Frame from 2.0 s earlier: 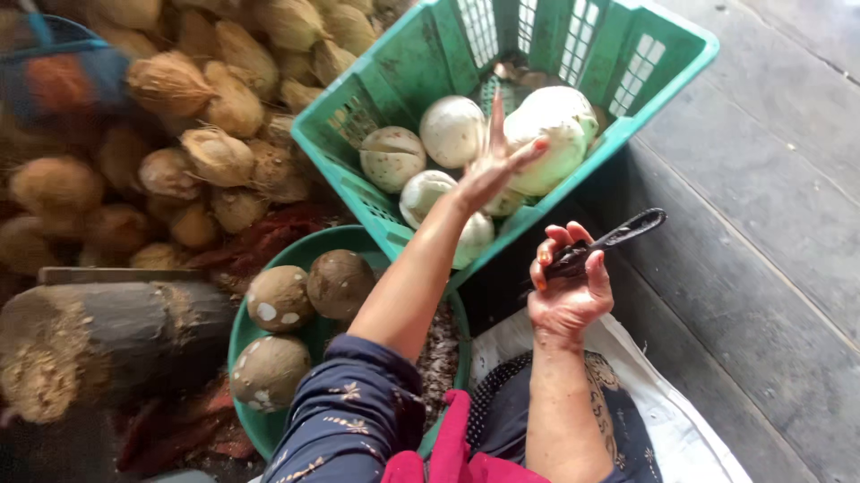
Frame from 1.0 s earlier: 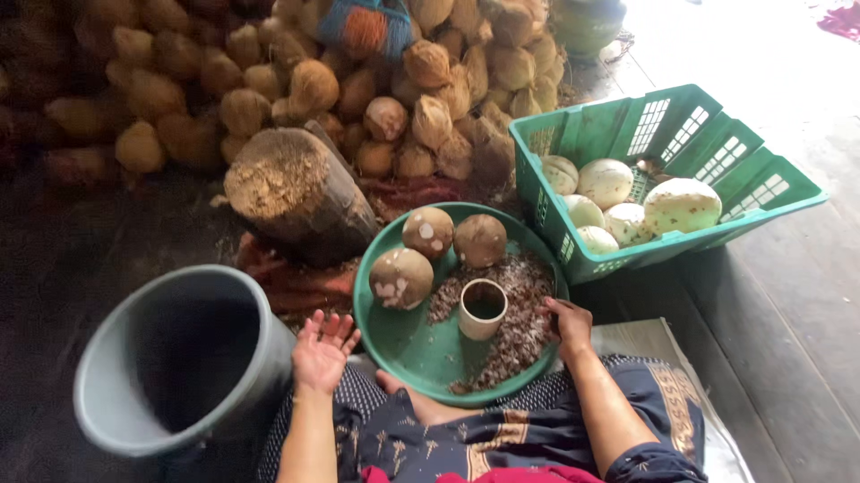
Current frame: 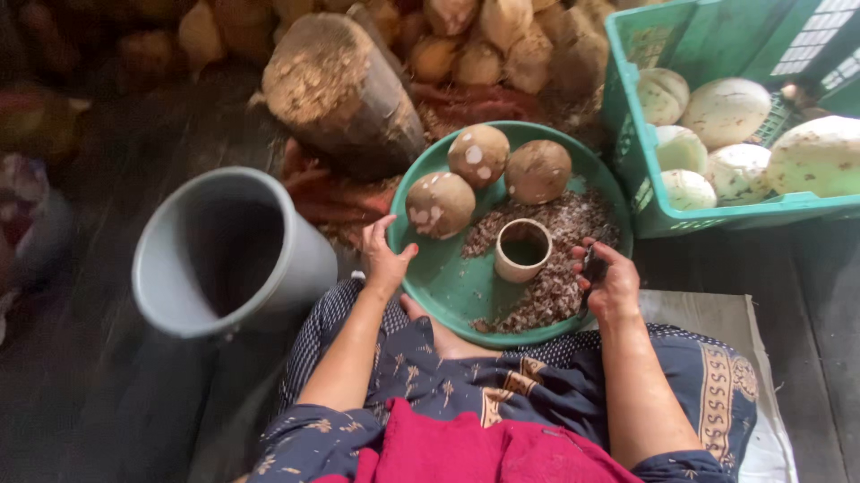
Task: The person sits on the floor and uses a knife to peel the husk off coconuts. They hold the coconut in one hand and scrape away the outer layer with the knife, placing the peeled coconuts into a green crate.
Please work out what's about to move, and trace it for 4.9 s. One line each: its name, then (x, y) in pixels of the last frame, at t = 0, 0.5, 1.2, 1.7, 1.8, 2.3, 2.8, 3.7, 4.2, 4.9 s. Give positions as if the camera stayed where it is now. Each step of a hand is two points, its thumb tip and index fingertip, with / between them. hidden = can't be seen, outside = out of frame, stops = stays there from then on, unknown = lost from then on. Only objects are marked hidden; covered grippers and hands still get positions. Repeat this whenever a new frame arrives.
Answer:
black-handled peeling knife: (593, 266) (579, 258) (581, 255) (580, 237) (579, 239) (585, 237) (587, 207) (560, 228) (556, 231) (549, 232)
round brown shelled coconut: (537, 172) (556, 160) (563, 184) (577, 183) (577, 181) (561, 213) (527, 232) (542, 235) (544, 233) (546, 249)
left hand: (416, 249)/(394, 217) (540, 199)/(566, 144) (547, 211)/(565, 136) (569, 217)/(569, 167) (568, 212)/(565, 165) (548, 254)/(514, 180) (534, 269)/(510, 181) (537, 291)/(506, 205) (549, 263)/(526, 220) (528, 223)/(523, 226)
right hand: (595, 243)/(587, 239) (574, 236)/(570, 238) (579, 235)/(579, 236) (572, 237)/(571, 233) (572, 237)/(568, 234) (578, 227)/(573, 225) (582, 208)/(576, 194) (556, 233)/(548, 223) (527, 263)/(533, 234) (548, 229)/(544, 230)

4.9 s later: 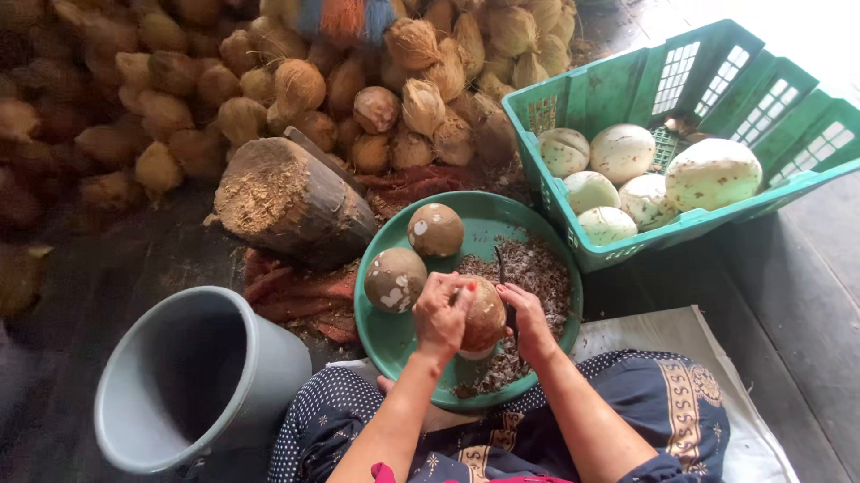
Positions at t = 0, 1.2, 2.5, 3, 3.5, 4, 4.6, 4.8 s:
black-handled peeling knife: (504, 284) (459, 291) (506, 275) (493, 300) (490, 304) (500, 265) (505, 261) (507, 265)
left hand: (474, 283)/(472, 286) (483, 312)/(471, 273) (498, 339)/(483, 277) (498, 323)/(478, 272) (481, 322)/(481, 280) (493, 347)/(484, 276) (495, 339)/(490, 272) (497, 340)/(491, 273)
right hand: (501, 282)/(500, 282) (471, 299)/(465, 286) (499, 271)/(488, 271) (489, 303)/(485, 285) (490, 302)/(485, 290) (492, 273)/(492, 268) (506, 272)/(490, 264) (504, 279)/(490, 269)

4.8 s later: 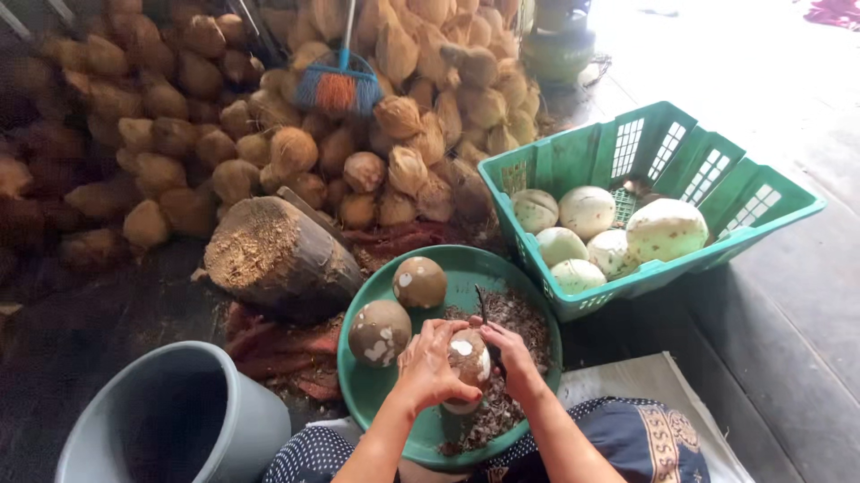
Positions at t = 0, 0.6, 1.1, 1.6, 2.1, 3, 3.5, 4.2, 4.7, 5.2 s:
black-handled peeling knife: (484, 319) (485, 331) (488, 352) (486, 334) (483, 320) (476, 326) (486, 330) (476, 338) (469, 317) (476, 336)
right hand: (482, 333)/(469, 323) (482, 341)/(469, 332) (477, 328)/(470, 339) (483, 331)/(472, 326) (475, 321)/(470, 319) (477, 334)/(483, 325) (478, 329)/(473, 330) (475, 338)/(472, 330) (466, 330)/(463, 323) (472, 337)/(468, 347)

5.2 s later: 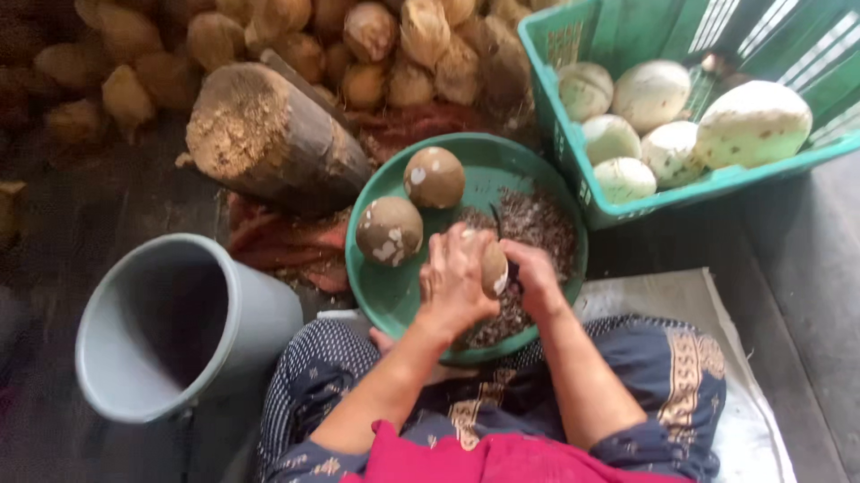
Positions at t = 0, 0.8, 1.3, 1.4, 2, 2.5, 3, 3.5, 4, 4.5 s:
black-handled peeling knife: (503, 241) (508, 224) (514, 227) (508, 230) (500, 224) (503, 244) (511, 253) (453, 273) (513, 227) (485, 254)
left hand: (496, 303)/(490, 238) (498, 299)/(480, 228) (494, 313)/(421, 231) (496, 303)/(442, 219) (498, 297)/(478, 222) (495, 302)/(474, 229) stops
right hand: (498, 243)/(493, 253) (498, 235)/(493, 233) (510, 233)/(505, 232) (506, 235)/(498, 233) (503, 242)/(492, 246) (496, 253)/(498, 238) (503, 250)/(500, 243) (462, 276)/(457, 256) (505, 229)/(507, 227) (487, 248)/(482, 234)

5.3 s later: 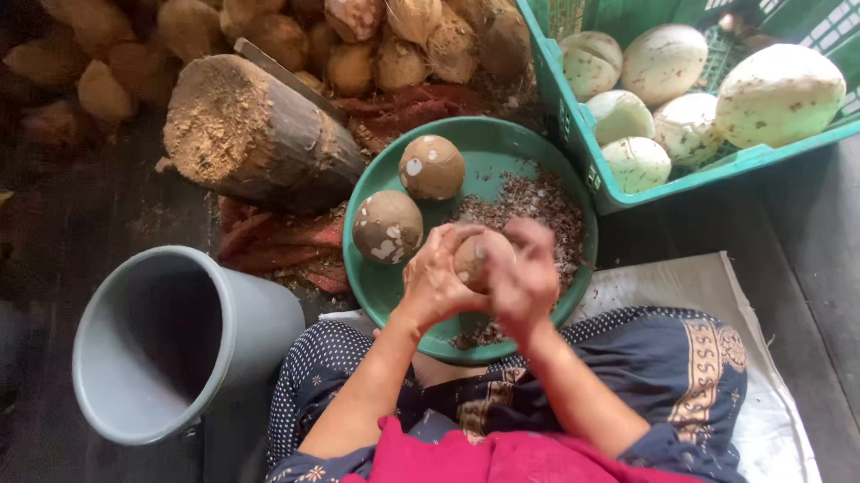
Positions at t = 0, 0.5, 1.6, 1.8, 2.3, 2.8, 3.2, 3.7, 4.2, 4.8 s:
black-handled peeling knife: (505, 258) (508, 211) (517, 235) (509, 250) (515, 243) (499, 224) (529, 221) (490, 267) (502, 232) (509, 221)
left hand: (498, 303)/(483, 231) (496, 306)/(489, 231) (506, 318)/(484, 241) (507, 311)/(487, 237) (507, 297)/(479, 220) (500, 300)/(483, 222) (508, 307)/(481, 223) (498, 296)/(482, 230) (507, 309)/(488, 233) (505, 290)/(501, 247)
right hand: (495, 255)/(488, 238) (494, 217)/(488, 217) (513, 238)/(510, 232) (510, 242)/(504, 237) (507, 242)/(518, 226) (500, 237)/(492, 231) (517, 221)/(513, 216) (483, 264)/(480, 254) (504, 242)/(497, 235) (505, 228)/(499, 226)

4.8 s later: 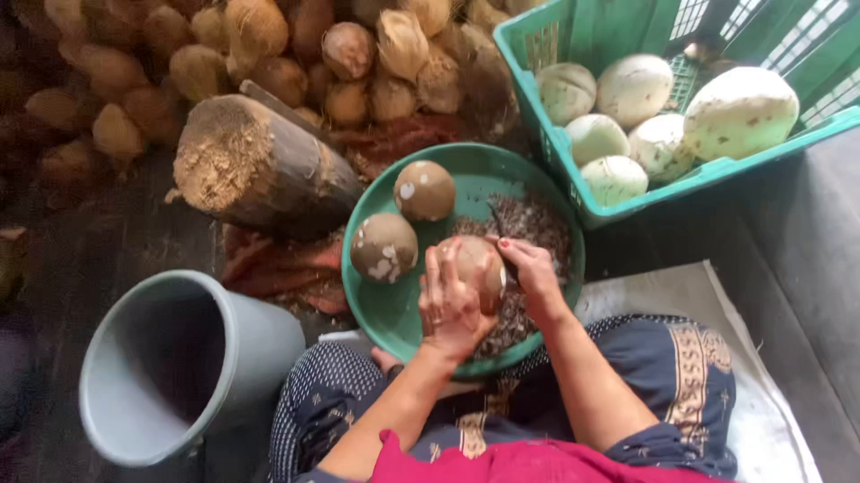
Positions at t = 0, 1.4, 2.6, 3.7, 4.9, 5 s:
black-handled peeling knife: (499, 235) (492, 231) (451, 267) (471, 278) (507, 236) (497, 246)
left hand: (496, 299)/(489, 257) (494, 316)/(474, 246) (486, 297)/(473, 243) (484, 298)/(467, 237) (500, 313)/(477, 241) (495, 303)/(468, 227)
right hand: (495, 242)/(490, 240) (499, 237)/(497, 249) (463, 276)/(456, 258) (472, 278)/(469, 278) (496, 230)/(490, 227) (495, 245)/(494, 241)

